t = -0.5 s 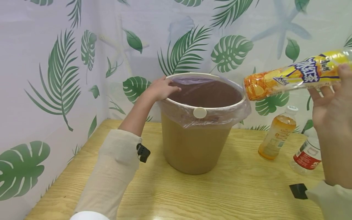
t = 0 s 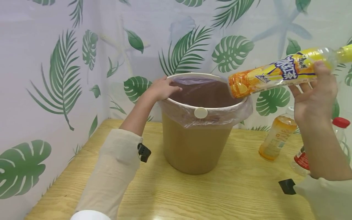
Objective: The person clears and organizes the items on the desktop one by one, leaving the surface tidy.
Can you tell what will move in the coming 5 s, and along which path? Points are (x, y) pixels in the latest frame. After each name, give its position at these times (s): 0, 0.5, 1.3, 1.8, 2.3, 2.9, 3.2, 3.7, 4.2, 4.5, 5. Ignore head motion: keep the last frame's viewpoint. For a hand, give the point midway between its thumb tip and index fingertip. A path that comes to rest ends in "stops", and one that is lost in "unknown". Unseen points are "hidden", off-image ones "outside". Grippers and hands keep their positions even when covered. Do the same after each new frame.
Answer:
yellow-capped iced tea bottle: hidden (257, 78) (239, 87) (233, 89) hidden hidden hidden hidden hidden hidden hidden

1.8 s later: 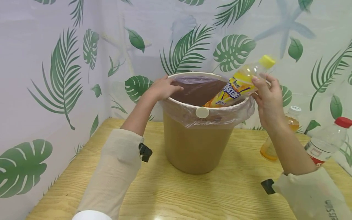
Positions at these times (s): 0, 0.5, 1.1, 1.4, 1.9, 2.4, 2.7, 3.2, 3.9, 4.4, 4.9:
white-capped orange-label bottle: (277, 137) (277, 137) (277, 137) (277, 137) (277, 137) (280, 134) (281, 134) (282, 133) (281, 127) (280, 122) (284, 116)
right hand: (256, 78) (264, 79) (291, 94) (299, 108) (290, 119) (282, 127) (281, 129) (283, 127) (282, 123) (282, 118) (284, 113)

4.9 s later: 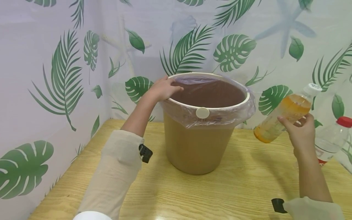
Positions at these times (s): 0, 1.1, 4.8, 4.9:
white-capped orange-label bottle: (285, 116) (295, 103) hidden (286, 68)
right hand: (285, 112) (294, 103) unknown

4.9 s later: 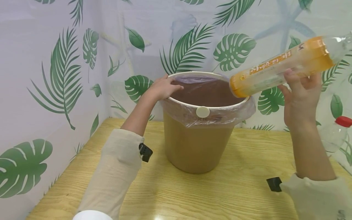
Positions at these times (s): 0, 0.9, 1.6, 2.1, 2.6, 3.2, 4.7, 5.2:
white-capped orange-label bottle: (287, 67) (254, 76) (248, 77) (247, 80) (235, 90) hidden hidden hidden
right hand: (287, 66) (255, 78) (251, 81) (249, 82) stops

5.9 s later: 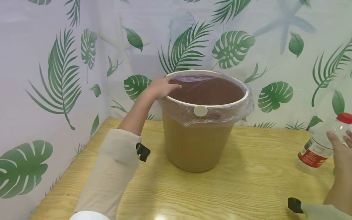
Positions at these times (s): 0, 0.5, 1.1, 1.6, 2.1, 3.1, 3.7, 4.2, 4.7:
red-capped clear water bottle: (323, 143) (323, 143) (323, 143) (319, 137) (312, 135) (300, 123) (299, 119) (301, 117) (303, 112)
right hand: (331, 130) (325, 133) (322, 134) (318, 131) (312, 129) (300, 118) (299, 114) (301, 113) (303, 108)

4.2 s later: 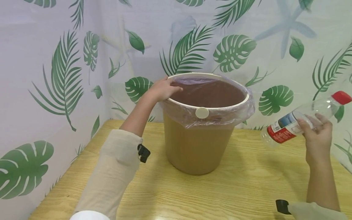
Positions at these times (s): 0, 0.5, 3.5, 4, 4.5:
red-capped clear water bottle: (302, 120) (304, 115) hidden hidden (297, 69)

